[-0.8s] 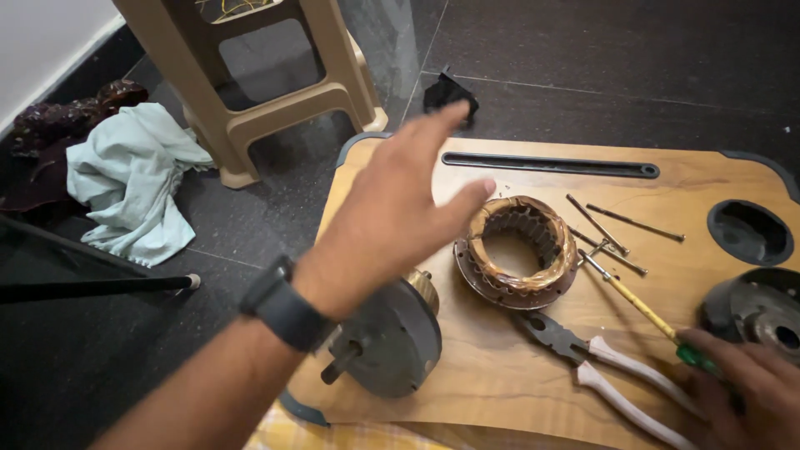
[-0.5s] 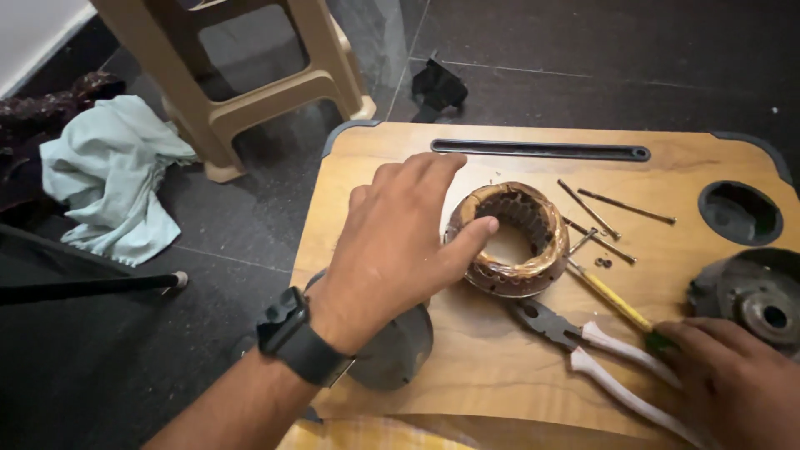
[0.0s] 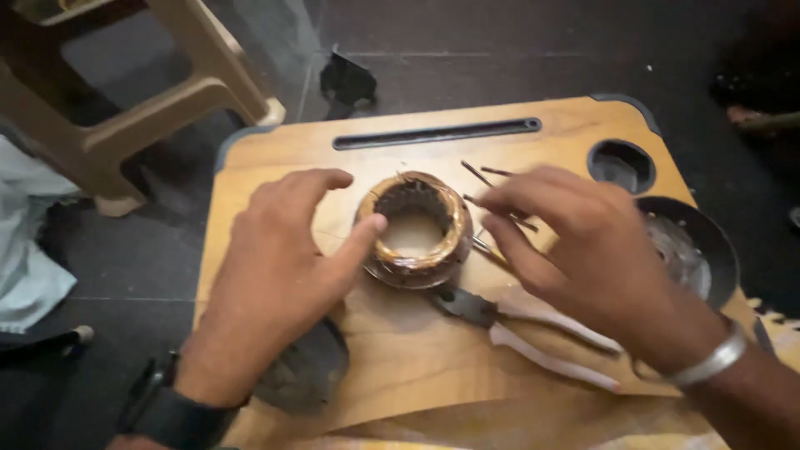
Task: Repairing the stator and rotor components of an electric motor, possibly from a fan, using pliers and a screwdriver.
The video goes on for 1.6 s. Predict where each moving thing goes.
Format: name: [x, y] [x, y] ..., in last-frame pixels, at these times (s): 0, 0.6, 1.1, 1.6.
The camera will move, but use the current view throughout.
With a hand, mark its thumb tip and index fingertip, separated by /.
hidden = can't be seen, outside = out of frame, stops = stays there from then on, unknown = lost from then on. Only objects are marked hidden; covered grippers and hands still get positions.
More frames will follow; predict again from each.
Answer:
left hand: [376, 225]/[344, 181] [352, 214]/[329, 193] [352, 213]/[331, 196] [356, 216]/[335, 199]
right hand: [491, 224]/[492, 211] [440, 172]/[442, 158] [418, 188]/[417, 165] [417, 183]/[414, 173]

